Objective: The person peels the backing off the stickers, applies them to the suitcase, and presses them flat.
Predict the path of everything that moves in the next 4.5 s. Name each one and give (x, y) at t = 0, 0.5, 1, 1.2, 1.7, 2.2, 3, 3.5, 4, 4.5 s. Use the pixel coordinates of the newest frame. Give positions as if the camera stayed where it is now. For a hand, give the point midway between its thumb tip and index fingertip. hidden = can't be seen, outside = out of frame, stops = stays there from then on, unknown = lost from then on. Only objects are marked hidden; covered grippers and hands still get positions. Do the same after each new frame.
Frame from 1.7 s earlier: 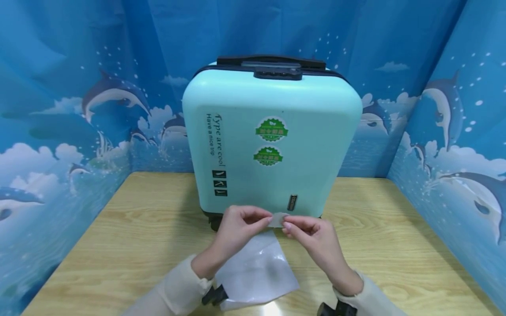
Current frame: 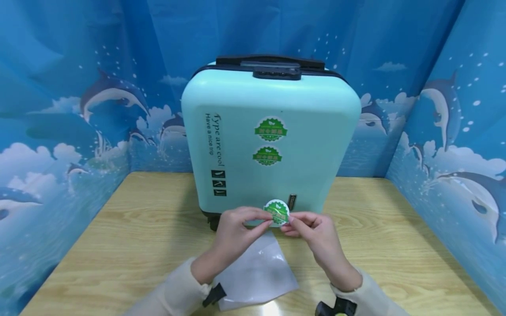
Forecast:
round green sticker: (277, 212) (276, 206) (273, 198) (270, 193) (266, 184) (265, 181) stops
left hand: (272, 221) (262, 205) (260, 201) (258, 196) (254, 188) (254, 185) (252, 182) (251, 181) stops
right hand: (286, 218) (287, 212) (281, 204) (279, 198) (276, 189) (275, 186) stops

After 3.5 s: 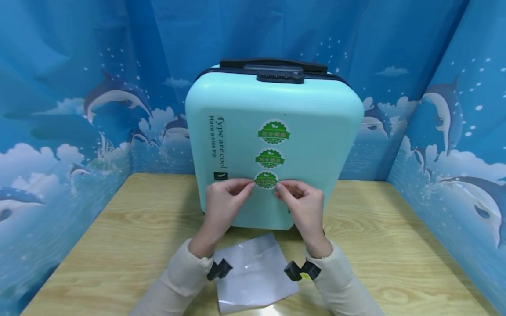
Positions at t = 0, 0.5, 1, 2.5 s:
left hand: (254, 184) (253, 182) (254, 180) (277, 181)

